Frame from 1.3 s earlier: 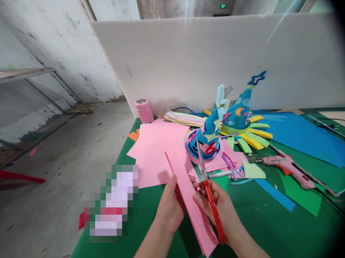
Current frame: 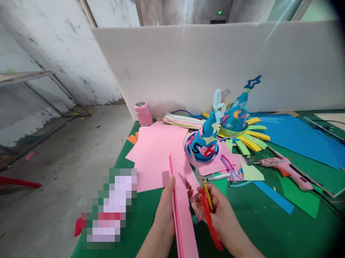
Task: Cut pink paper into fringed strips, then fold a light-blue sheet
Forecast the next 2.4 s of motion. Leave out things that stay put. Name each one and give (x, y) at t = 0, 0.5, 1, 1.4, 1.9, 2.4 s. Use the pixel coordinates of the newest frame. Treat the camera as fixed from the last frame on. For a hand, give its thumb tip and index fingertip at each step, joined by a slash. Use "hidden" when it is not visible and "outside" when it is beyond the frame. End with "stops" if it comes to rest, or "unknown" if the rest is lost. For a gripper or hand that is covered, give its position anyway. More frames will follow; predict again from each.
red and yellow handled scissors: (204, 191) (221, 177) (221, 175) (222, 175) (228, 184) (230, 184)
folded pink paper strip: (183, 211) (189, 205) (194, 204) (193, 213) (199, 228) (177, 229)
left hand: (176, 177)/(185, 182) (184, 191)/(195, 199) (191, 189)/(192, 181) (197, 189)/(205, 197) (207, 215)/(218, 227) (183, 208)/(197, 202)
right hand: (190, 204)/(198, 193) (202, 186)/(210, 177) unknown

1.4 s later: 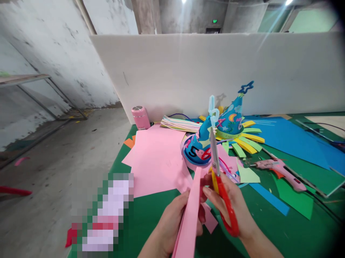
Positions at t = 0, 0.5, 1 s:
red and yellow handled scissors: (218, 178) (224, 187) (226, 187)
folded pink paper strip: (190, 217) (196, 233) (174, 235)
left hand: (194, 192)/(202, 201) (204, 219)/(215, 231) (180, 212)/(194, 206)
right hand: (203, 189)/(207, 181) (218, 206)/(218, 186) (214, 203)/(219, 191)

